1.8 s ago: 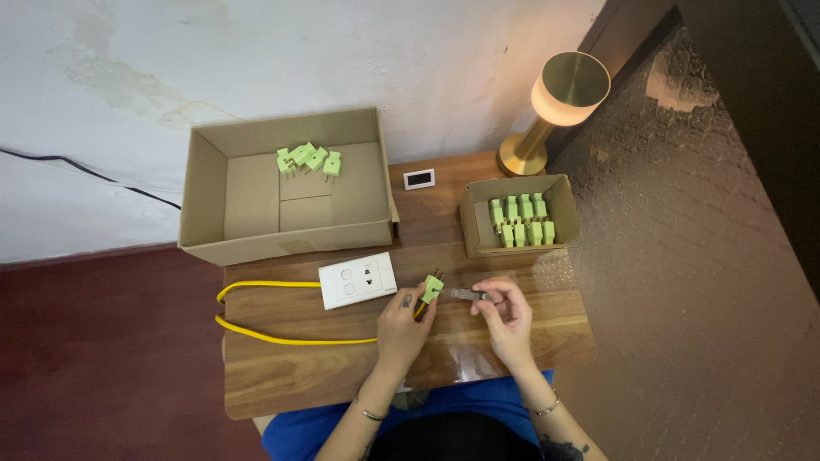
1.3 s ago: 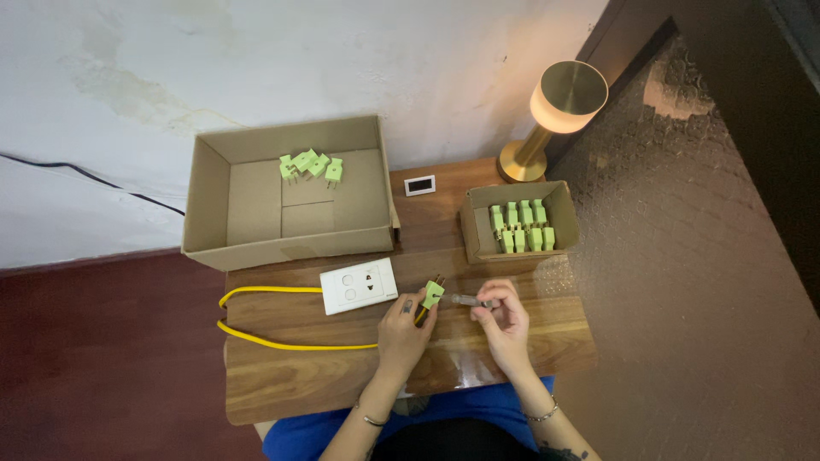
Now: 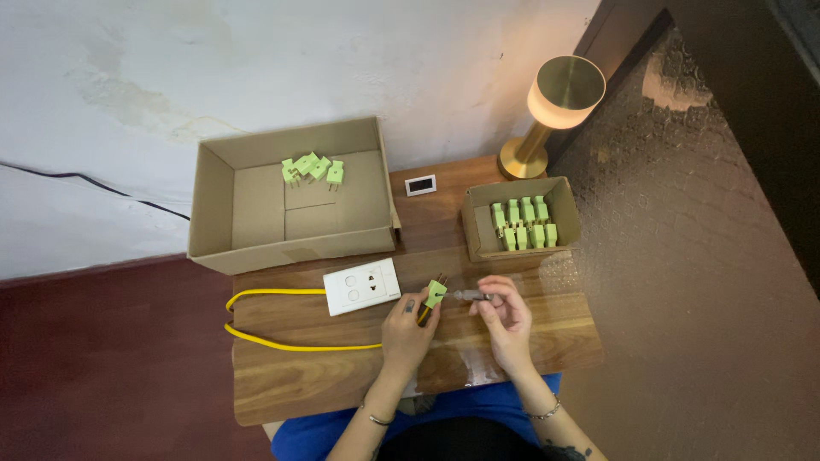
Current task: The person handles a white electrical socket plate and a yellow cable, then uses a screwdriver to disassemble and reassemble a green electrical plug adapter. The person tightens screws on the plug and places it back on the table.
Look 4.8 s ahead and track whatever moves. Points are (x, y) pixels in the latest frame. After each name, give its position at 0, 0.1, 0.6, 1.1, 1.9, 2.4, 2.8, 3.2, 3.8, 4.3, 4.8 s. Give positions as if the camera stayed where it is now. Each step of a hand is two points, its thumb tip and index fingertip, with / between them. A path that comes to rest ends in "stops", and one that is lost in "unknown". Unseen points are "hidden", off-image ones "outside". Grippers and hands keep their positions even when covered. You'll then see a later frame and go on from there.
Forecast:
clear-handled tester screwdriver: (469, 296) (469, 297) (470, 302) (470, 306) (477, 270) (454, 258) stops
green plug cover half: (436, 293) (436, 293) (436, 293) (435, 294) (440, 295) (441, 300) (440, 306) (439, 304) (438, 305) (439, 279) (433, 271)
left hand: (436, 307)/(429, 293) (436, 307)/(429, 293) (437, 308)/(430, 294) (437, 308)/(430, 293) (438, 308)/(434, 291) (437, 311)/(433, 293) (433, 315)/(432, 297) (425, 318)/(421, 309) (419, 313)/(421, 312) stops
right hand: (482, 301)/(483, 288) (480, 300)/(482, 291) (488, 304)/(481, 294) (472, 308)/(478, 296) (482, 293)/(491, 293) (469, 302)/(474, 287) (446, 310)/(436, 295) (445, 309)/(437, 294) (443, 312)/(432, 295) (445, 289)/(435, 271) (443, 278)/(432, 268)

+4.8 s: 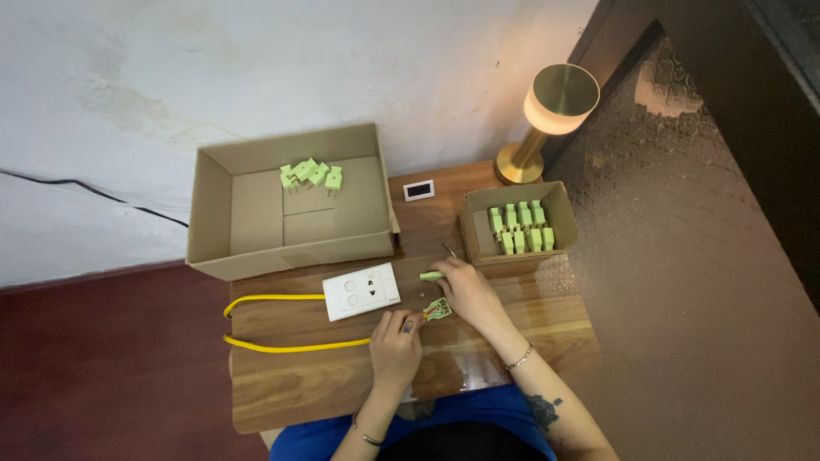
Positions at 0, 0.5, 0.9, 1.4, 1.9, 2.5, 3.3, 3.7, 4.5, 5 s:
yellow cable: (268, 350) (268, 350) (267, 350) (268, 349) (268, 349) (268, 349) (268, 349) (268, 348) (260, 365) (251, 362)
left hand: (419, 319)/(419, 320) (417, 320)/(420, 320) (419, 319)/(420, 319) (415, 319)/(419, 319) (417, 318)/(420, 318) (416, 318)/(420, 319) (418, 317)/(421, 319) (417, 319)/(421, 319) (387, 330)/(386, 333) (376, 314)/(371, 340)
right hand: (442, 282)/(431, 272) (440, 288)/(432, 281) (441, 285)/(435, 279) (459, 297)/(453, 290) (455, 298)/(456, 301) (460, 292)/(459, 286) (454, 306)/(457, 306) (456, 295)/(457, 287) (449, 310)/(448, 308) (447, 311)/(448, 310)

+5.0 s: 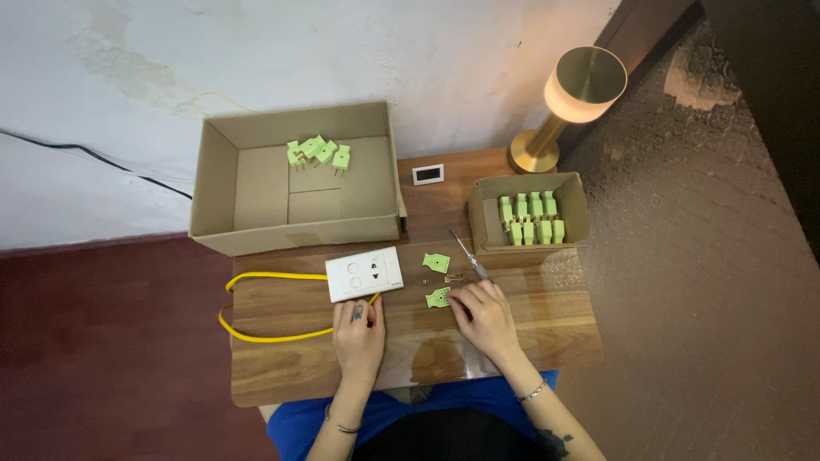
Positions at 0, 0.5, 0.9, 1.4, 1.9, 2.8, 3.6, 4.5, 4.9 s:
metal plug prong: (454, 275) (454, 275) (454, 275) (454, 275) (454, 275) (454, 275) (454, 275) (457, 295) (457, 296)
metal plug prong: (454, 280) (454, 280) (454, 280) (454, 280) (452, 280) (457, 301) stops
left hand: (377, 298)/(371, 324) (381, 302)/(372, 326) (437, 320)/(433, 298) (438, 308)/(438, 291) (444, 312)/(439, 292) (436, 307)/(441, 294) stops
right hand: (450, 299)/(451, 299) (450, 299)/(451, 296) (453, 298)/(451, 296) (465, 287)/(463, 284) (460, 285)/(459, 282) (465, 303)/(460, 301) (468, 286)/(462, 282) (465, 298)/(460, 295) (465, 297)/(459, 294)

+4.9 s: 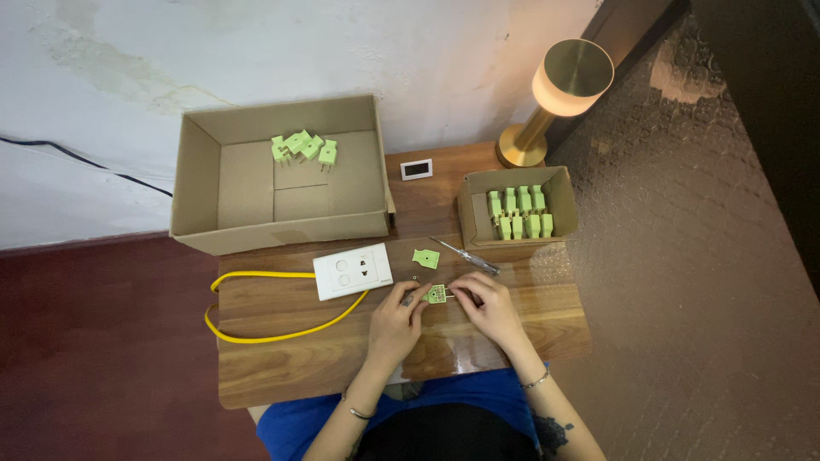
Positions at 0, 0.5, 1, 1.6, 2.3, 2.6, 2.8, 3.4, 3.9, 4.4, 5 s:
green plug cover half: (427, 259) (427, 259) (427, 259) (432, 263) (438, 269) (438, 269) (439, 268) (437, 293) stops
left hand: (426, 303)/(431, 288) (425, 304)/(431, 289) (425, 304)/(431, 290) (427, 304)/(419, 309) (427, 305)/(419, 309) (428, 306)/(419, 307) (426, 304)/(420, 301) (425, 304)/(423, 280) (425, 303)/(429, 286) stops
right hand: (455, 292)/(449, 289) (447, 299)/(443, 291) (444, 276)/(438, 270) (439, 275)/(438, 261) (450, 281)/(445, 263) (448, 281)/(443, 262) (449, 283)/(445, 261) (446, 304)/(443, 282) stops

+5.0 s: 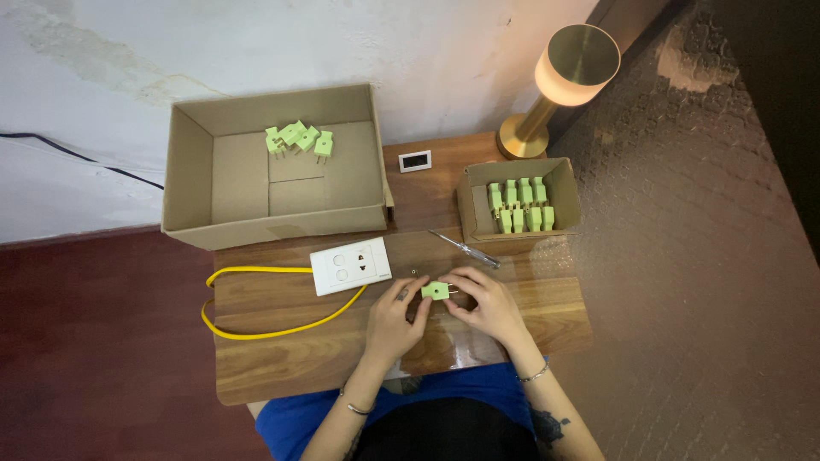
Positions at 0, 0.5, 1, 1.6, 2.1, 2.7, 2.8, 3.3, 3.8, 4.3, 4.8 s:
left hand: (428, 298)/(430, 281) (425, 297)/(426, 290) (426, 300)/(427, 300) (409, 279)/(405, 276) (413, 276)/(406, 273) (429, 296)/(424, 289) (429, 297)/(425, 291) (432, 297)/(427, 290) (432, 304)/(430, 291) (423, 310)/(429, 299) (421, 311)/(431, 294)
right hand: (446, 302)/(440, 282) (446, 297)/(441, 285) (445, 300)/(445, 296) (442, 299)/(440, 288) (440, 298)/(439, 285) (442, 298)/(439, 282) (442, 298)/(439, 282) (442, 299)/(439, 283) (441, 299)/(438, 283) (440, 282)/(433, 278) (423, 271)/(420, 274)

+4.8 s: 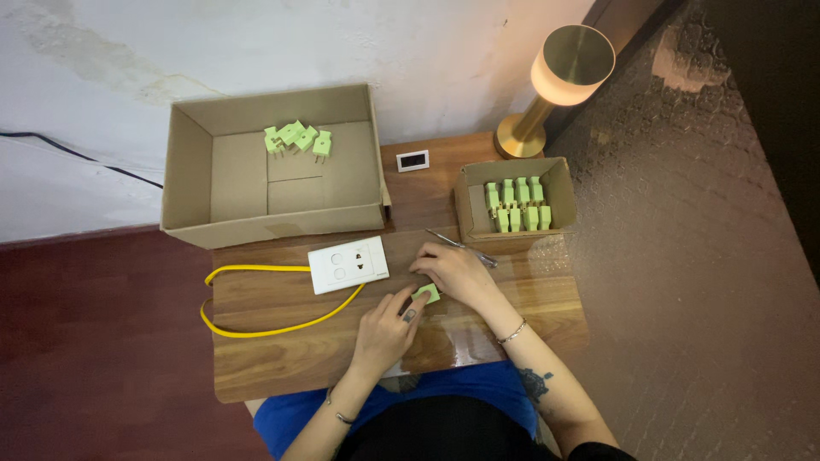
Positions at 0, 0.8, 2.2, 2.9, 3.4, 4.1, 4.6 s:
clear-handled tester screwdriver: (461, 247) (461, 247) (461, 247) (470, 254) (473, 275) (468, 276) (463, 287)
green plug base half: (428, 293) (433, 284) stops
left hand: (420, 309)/(430, 293) (433, 297)/(429, 286) (431, 275)/(438, 279) (424, 274)/(426, 279) (420, 271)/(419, 279) (423, 271)/(422, 279) (427, 278)/(431, 276)
right hand: (422, 270)/(419, 273) (452, 273)/(447, 269) (457, 281)/(451, 278) (483, 264)/(482, 258) (506, 276)/(493, 275) (499, 279)/(487, 278) (495, 297)/(473, 290)

